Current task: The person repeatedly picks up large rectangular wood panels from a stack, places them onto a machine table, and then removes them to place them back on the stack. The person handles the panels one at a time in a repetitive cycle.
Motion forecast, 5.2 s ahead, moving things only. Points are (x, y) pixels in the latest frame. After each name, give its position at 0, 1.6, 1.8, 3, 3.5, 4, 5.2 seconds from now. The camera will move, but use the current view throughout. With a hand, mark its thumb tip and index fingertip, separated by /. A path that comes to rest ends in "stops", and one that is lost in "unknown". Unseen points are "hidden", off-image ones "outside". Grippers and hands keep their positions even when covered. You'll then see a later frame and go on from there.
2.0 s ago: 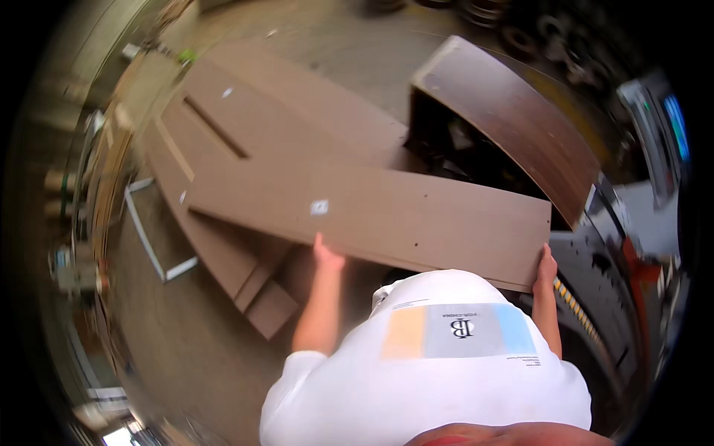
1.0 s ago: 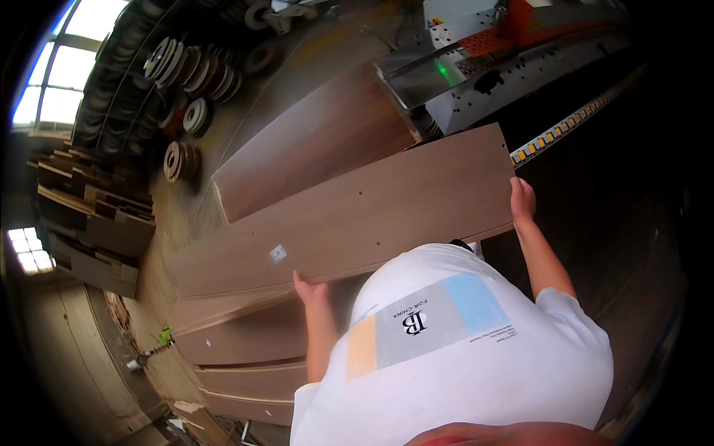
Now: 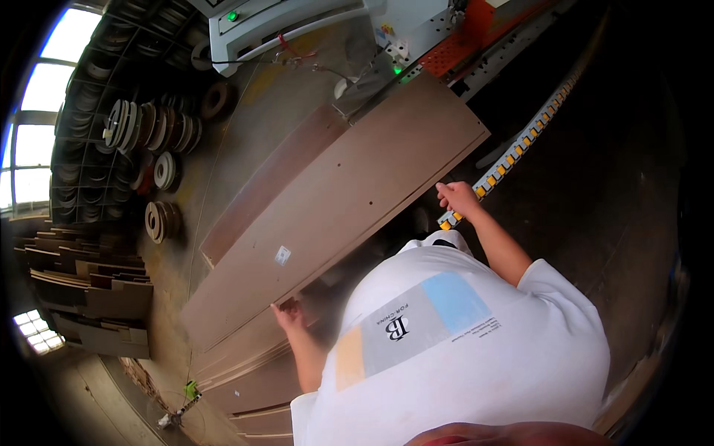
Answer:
long grooved brown wood panel: (329, 206) (378, 158) (388, 151) (440, 113) (414, 169) (380, 237) (464, 131)
left hand: (271, 303)/(280, 296) (340, 244)/(350, 241) (351, 246)/(361, 247) (365, 299)/(365, 298) (367, 327)/(369, 325) (371, 341)/(374, 340) (401, 329)/(402, 327)
right hand: (439, 185)/(443, 198) (478, 117)/(479, 132) (461, 135)/(464, 150) (455, 129)/(457, 143) (384, 198)/(392, 208) (348, 231)/(356, 240) (432, 133)/(432, 142)

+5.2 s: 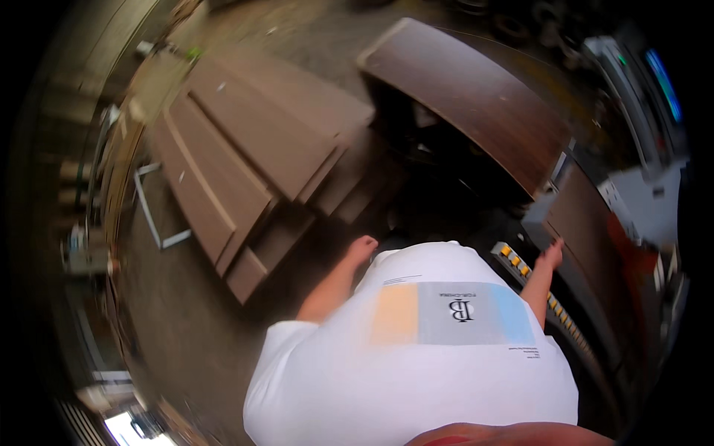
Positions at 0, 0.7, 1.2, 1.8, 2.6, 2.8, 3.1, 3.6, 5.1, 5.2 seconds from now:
long grooved brown wood panel: (597, 256) (597, 282) hidden hidden hidden hidden hidden hidden hidden hidden
long grooved brown wood panel: (192, 195) (192, 195) (192, 195) (198, 207) (201, 213) (204, 215) (218, 217) (231, 216) (371, 168) (380, 166)
left hand: (375, 244)/(374, 244) (353, 273)/(355, 276) (315, 273)/(317, 275) (239, 231)/(236, 233) (256, 249)/(251, 251) (275, 258)/(272, 260) (265, 276)/(262, 281) (272, 284)/(281, 289) (308, 189)/(324, 188) (311, 183)/(326, 181)
right hand: (562, 236)/(553, 238) (459, 200)/(459, 213) (435, 247)/(439, 246) (408, 269)/(416, 267) (394, 265)/(402, 261) (387, 253)/(395, 252) (391, 251)/(400, 250) (391, 242)/(400, 241) (543, 223)/(538, 232) (545, 232)/(538, 239)

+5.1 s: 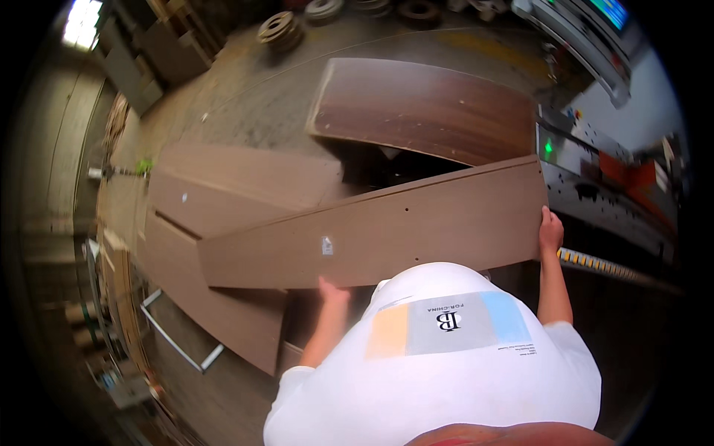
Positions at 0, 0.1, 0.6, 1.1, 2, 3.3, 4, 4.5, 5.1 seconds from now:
long grooved brown wood panel: (374, 234) (382, 226) (434, 178) (512, 146) (501, 135) (554, 159) (568, 169) (571, 163) (559, 164)
left hand: (320, 273)/(333, 264) (320, 267)/(333, 258) (340, 196)/(351, 194) (387, 166)/(394, 169) (332, 150)/(343, 154) (432, 171)/(438, 177) (441, 182)/(442, 193) (402, 169)/(406, 178) (416, 173)/(419, 182)
right hand: (547, 207)/(545, 214) (551, 213)/(547, 220) (563, 258)/(556, 262) (587, 222)/(587, 223) (526, 199)/(517, 211) (589, 219)/(579, 230) (543, 208)/(534, 221) (548, 204)/(541, 214) (553, 202)/(545, 214)

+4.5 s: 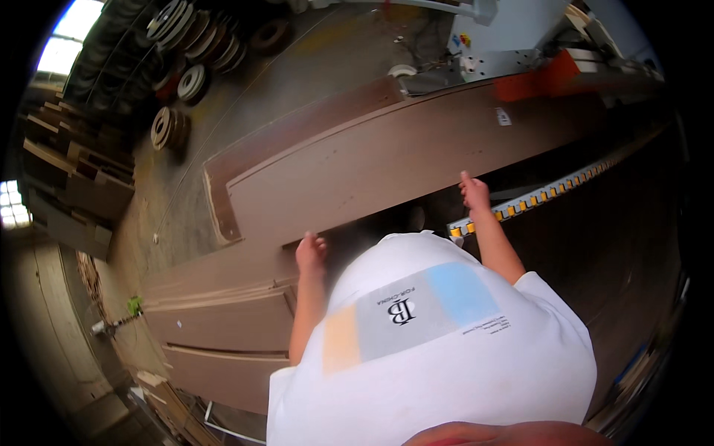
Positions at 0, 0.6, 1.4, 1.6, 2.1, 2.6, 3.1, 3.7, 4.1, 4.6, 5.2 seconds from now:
long grooved brown wood panel: (457, 134) (452, 137) (489, 132) (504, 132) (534, 125) (545, 113) (582, 106) hidden hidden hidden hidden
metal air blow gun with hose: (386, 24) (386, 24) (386, 24) (386, 24) (386, 24) (386, 24) (386, 24) (358, 17) (287, 186) (251, 295) (258, 381)
left hand: (307, 232)/(316, 236) (320, 228)/(329, 232) (336, 245)/(339, 249) (331, 250)/(333, 254) (353, 246)/(352, 246) (348, 263)/(347, 263) (367, 291)/(366, 291) (376, 307)/(378, 307) (310, 264)/(287, 256) (257, 289)/(265, 282) (258, 375)/(263, 375)
right hand: (464, 172)/(462, 186) (467, 168)/(466, 182) (391, 200)/(393, 212) (406, 194)/(407, 206) (453, 180)/(458, 191) (438, 131)/(443, 146) (366, 22)/(374, 5) (343, 14)/(344, 13) (264, 146)/(265, 141) (271, 290)/(252, 277) (339, 235)/(337, 219)

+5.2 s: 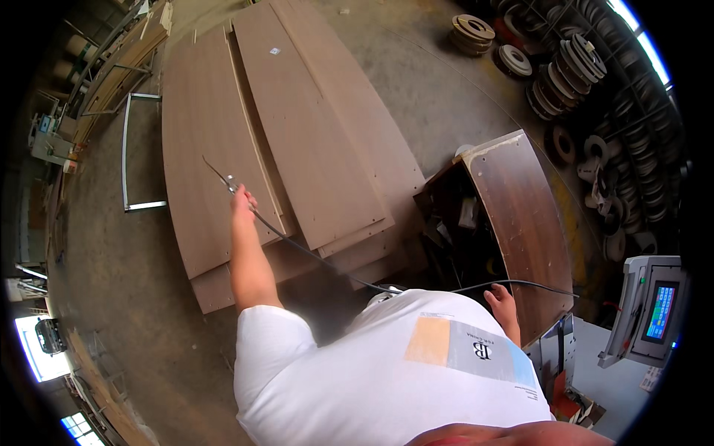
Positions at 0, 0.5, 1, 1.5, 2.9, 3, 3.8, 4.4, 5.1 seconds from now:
metal air blow gun with hose: (231, 185) (219, 137) (263, 131) (252, 197) (405, 300) (415, 294) (609, 368) (614, 343) (614, 313)
left hand: (243, 185)/(245, 192) (230, 138)/(231, 144) (268, 138)/(266, 147) (266, 193)/(268, 201) (396, 306)/(390, 314) (403, 300)/(396, 308) (580, 331)/(594, 334) (450, 301)/(453, 287) (396, 304)/(395, 294)
right hand: (487, 294)/(494, 285) (481, 298)/(487, 290) (478, 304)/(483, 297) (494, 297)/(500, 294) (549, 283)/(552, 276) (547, 289)/(549, 282) (582, 337)/(583, 331) (603, 328)/(600, 326) (607, 304)/(603, 305)

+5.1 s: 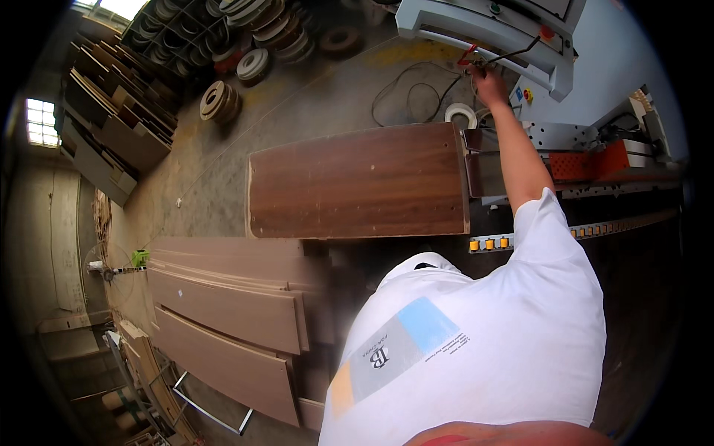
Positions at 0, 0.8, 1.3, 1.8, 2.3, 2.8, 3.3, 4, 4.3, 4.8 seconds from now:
wide brown wood panel: (221, 309) (221, 309) (221, 309) (221, 309) (223, 311) (221, 311) (218, 307) (247, 233) (275, 227) (309, 221)
metal air blow gun with hose: (477, 65) (472, 67) (465, 73) stops
left hand: (360, 327)/(355, 321) (360, 331)/(357, 326) (364, 329)/(361, 324) (320, 328)/(324, 324) (302, 344)/(310, 344) (297, 348)/(308, 345) (300, 337)/(309, 331) (333, 269)/(342, 263) (287, 276)/(298, 272) (257, 267)/(265, 265)
right hand: (470, 66)/(477, 69) (467, 70)/(475, 71) (445, 112)/(450, 109) (394, 251)/(399, 255) (424, 275)/(431, 273) (385, 275)/(391, 273) (328, 296)/(333, 292) (365, 171)/(368, 175) (451, 142)/(451, 151) (477, 220)/(483, 235)

